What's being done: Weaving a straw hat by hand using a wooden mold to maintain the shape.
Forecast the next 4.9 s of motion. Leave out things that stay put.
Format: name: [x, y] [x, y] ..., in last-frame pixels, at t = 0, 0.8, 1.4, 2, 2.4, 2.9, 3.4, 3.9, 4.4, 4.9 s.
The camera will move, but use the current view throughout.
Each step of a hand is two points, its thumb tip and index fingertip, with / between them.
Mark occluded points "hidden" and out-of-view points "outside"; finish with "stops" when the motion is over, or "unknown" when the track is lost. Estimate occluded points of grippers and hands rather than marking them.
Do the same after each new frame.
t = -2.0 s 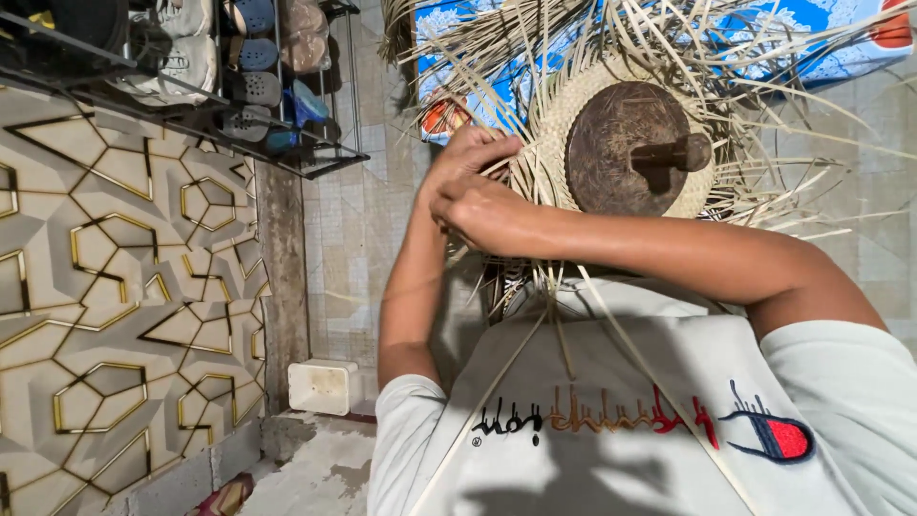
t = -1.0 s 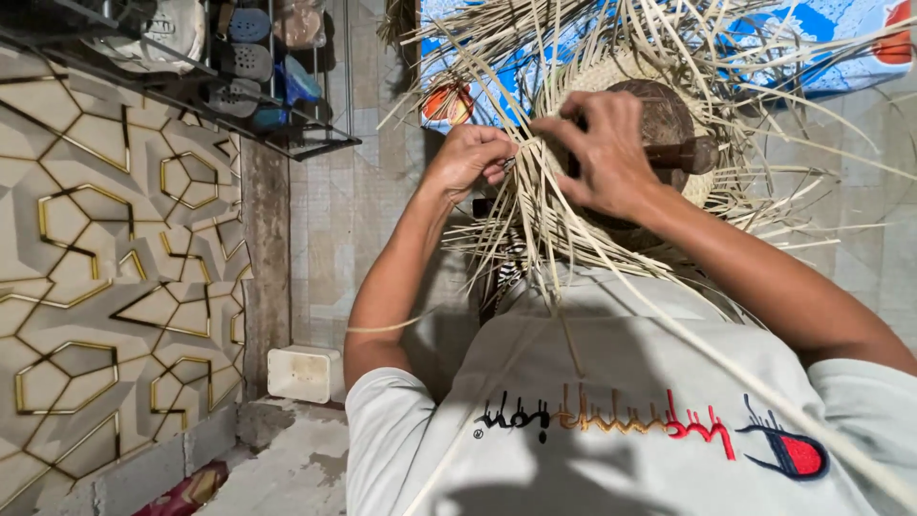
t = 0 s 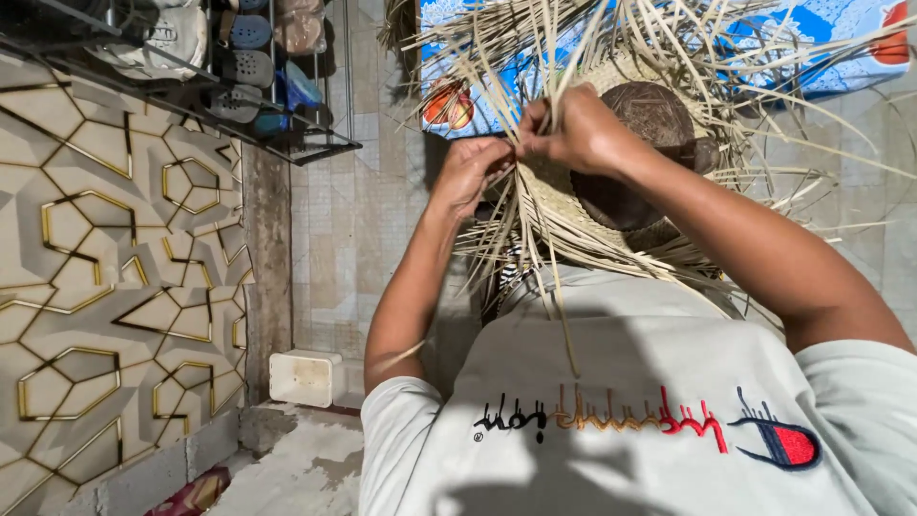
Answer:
left hand: [509, 149]/[515, 156] [512, 151]/[519, 147] [519, 149]/[525, 155] [516, 142]/[520, 149] [529, 141]/[534, 143] [529, 145]/[533, 146] [531, 142]/[531, 148] [527, 149]/[531, 150] [531, 142]/[533, 142] [534, 142]/[528, 147]
right hand: [526, 147]/[532, 148] [529, 146]/[527, 143] [537, 123]/[550, 125] [533, 148]/[531, 147] [540, 140]/[553, 144] [534, 109]/[531, 104] [550, 146]/[549, 141] [538, 113]/[539, 116] [551, 135]/[560, 132] [558, 142]/[554, 143]

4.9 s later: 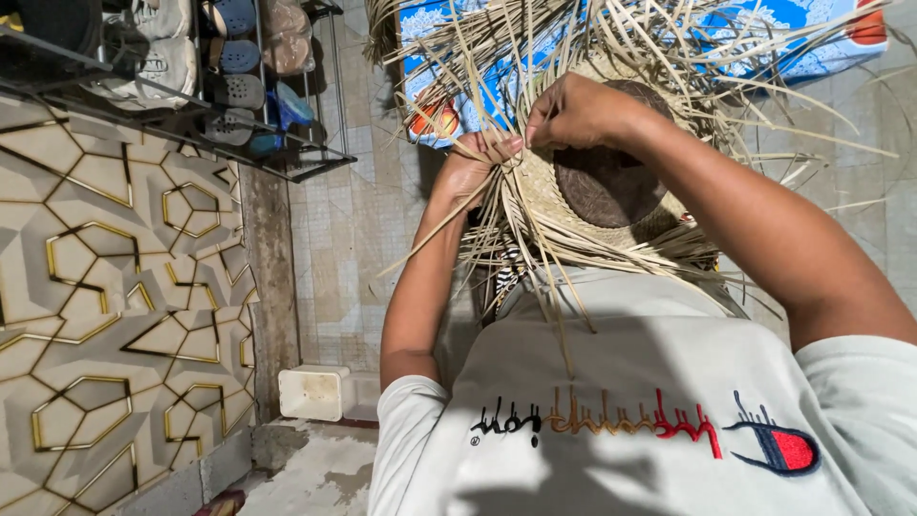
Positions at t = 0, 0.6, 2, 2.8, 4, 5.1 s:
partly woven straw hat with loose strands: [546, 166] [545, 167] [543, 171] [561, 111] [546, 162] [553, 153]
right hand: [539, 143]/[536, 145] [532, 113]/[535, 115] [549, 162]/[540, 160] [500, 189]/[503, 174] [517, 115]/[528, 136] [483, 317]/[522, 313]

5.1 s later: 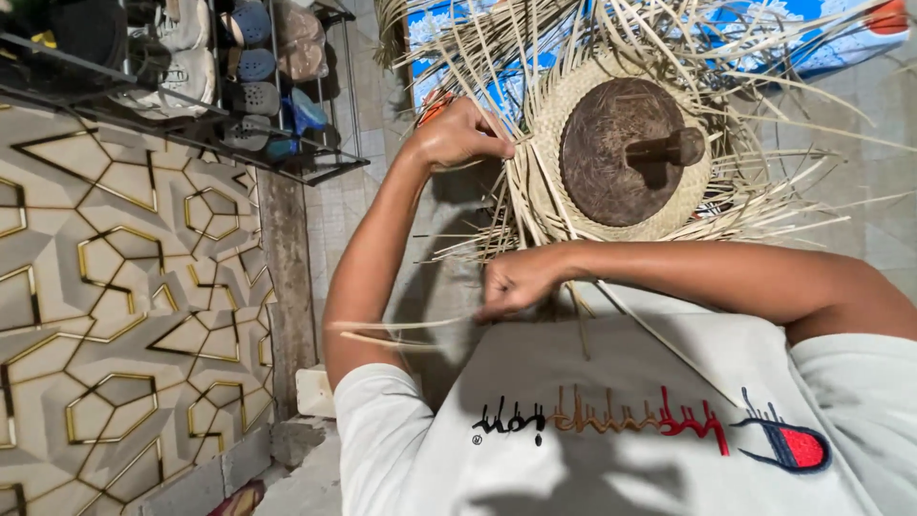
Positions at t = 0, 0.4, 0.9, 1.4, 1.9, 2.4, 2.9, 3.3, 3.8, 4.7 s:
partly woven straw hat with loose strands: [552, 155] [549, 153] [544, 153] [539, 165] [542, 172] [542, 168] [544, 182] [542, 171] [541, 181] [543, 182]
left hand: [508, 158]/[509, 151] [494, 153]/[497, 146] [496, 150]/[496, 148] [497, 154]/[488, 160] [494, 156]/[500, 156] [496, 153]/[501, 147] [497, 156]/[504, 154] [499, 153]/[502, 154] [500, 147]/[504, 152] [504, 145]/[510, 144]
right hand: [485, 318]/[523, 314] [489, 313]/[507, 319] [565, 171]/[563, 141] [500, 127]/[505, 137] [498, 139]/[513, 144] [500, 137]/[508, 134] [517, 161]/[508, 150] [502, 123]/[506, 125] [509, 155]/[525, 156] [515, 155]/[527, 154]

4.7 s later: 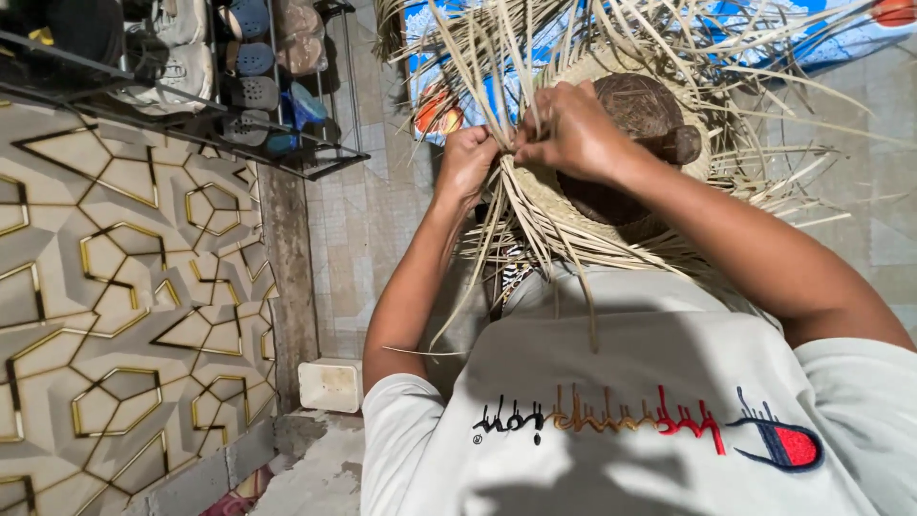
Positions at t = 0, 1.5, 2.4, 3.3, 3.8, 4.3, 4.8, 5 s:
partly woven straw hat with loose strands: [547, 178] [543, 169] [545, 159] [543, 151] [546, 148] [546, 157] [545, 161] [547, 149]
left hand: [507, 141]/[514, 139] [518, 135]/[519, 135] [517, 135]/[513, 128] [511, 126]/[506, 139] [528, 131]/[519, 130] [521, 141]/[495, 129] [500, 119]/[508, 109] [501, 131]/[493, 134]
right hand: [519, 150]/[532, 149] [530, 143]/[534, 143] [530, 113]/[532, 120] [487, 299]/[474, 316] [533, 273]/[523, 281] [534, 136]/[529, 132] [477, 132]/[486, 136] [412, 217]/[409, 221]

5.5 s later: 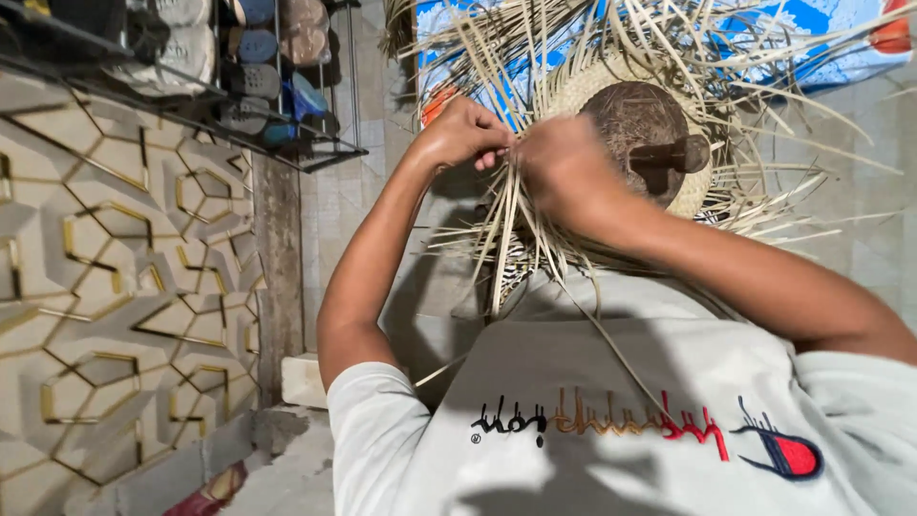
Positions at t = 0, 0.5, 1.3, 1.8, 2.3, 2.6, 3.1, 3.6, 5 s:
partly woven straw hat with loose strands: [556, 143] [550, 176] [551, 170] [552, 169] [548, 170] [547, 169] [548, 162] stops
left hand: [510, 138]/[505, 143] [507, 140]/[507, 146] [507, 143]/[513, 138] [512, 141]/[516, 143] [507, 134]/[508, 143] [517, 138]/[515, 150] [518, 134]/[517, 124] [518, 134]/[524, 139] [526, 131]/[527, 136]
right hand: [530, 178]/[518, 158] [523, 129]/[518, 128] [517, 116]/[519, 122] [514, 110]/[524, 120] [524, 148]/[531, 147] [524, 137]/[525, 130] [519, 119]/[527, 119] [531, 124]/[537, 129] [518, 87]/[521, 92]

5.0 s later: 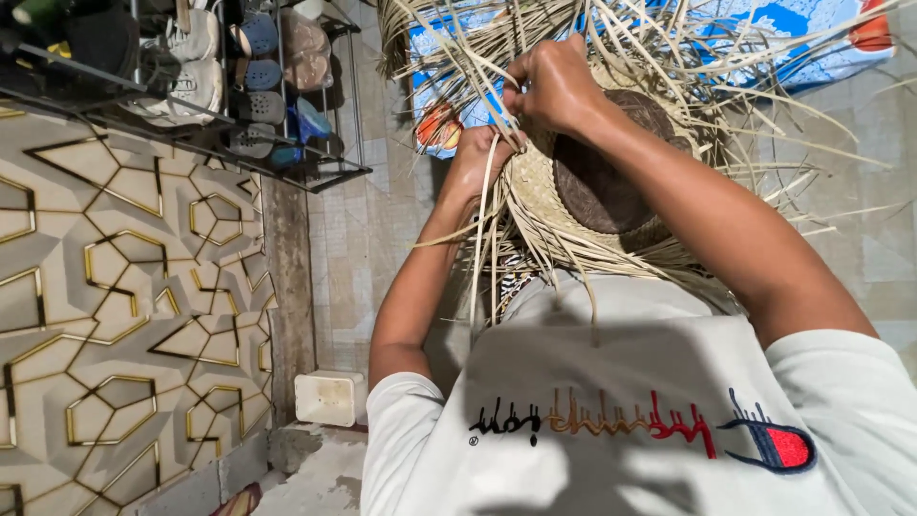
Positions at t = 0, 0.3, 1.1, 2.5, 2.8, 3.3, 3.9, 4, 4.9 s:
partly woven straw hat with loose strands: [542, 166] [543, 164] [545, 165] [546, 159] [545, 175] [548, 171] [545, 172] [556, 190] [543, 161]
left hand: [520, 141]/[521, 145] [523, 139]/[520, 135] [520, 139]/[512, 134] [515, 127]/[512, 131] [521, 148]/[514, 141] [442, 127]/[434, 138] [530, 218]/[543, 211] [525, 207]/[535, 182] [499, 145]/[497, 149]
right hand: [510, 99]/[513, 103] [541, 93]/[532, 99] [543, 100]/[531, 103] [515, 254]/[504, 262] [552, 146]/[539, 153] [531, 142]/[528, 139] [475, 142]/[493, 142] [449, 202]/[443, 185] [546, 176]/[554, 131]

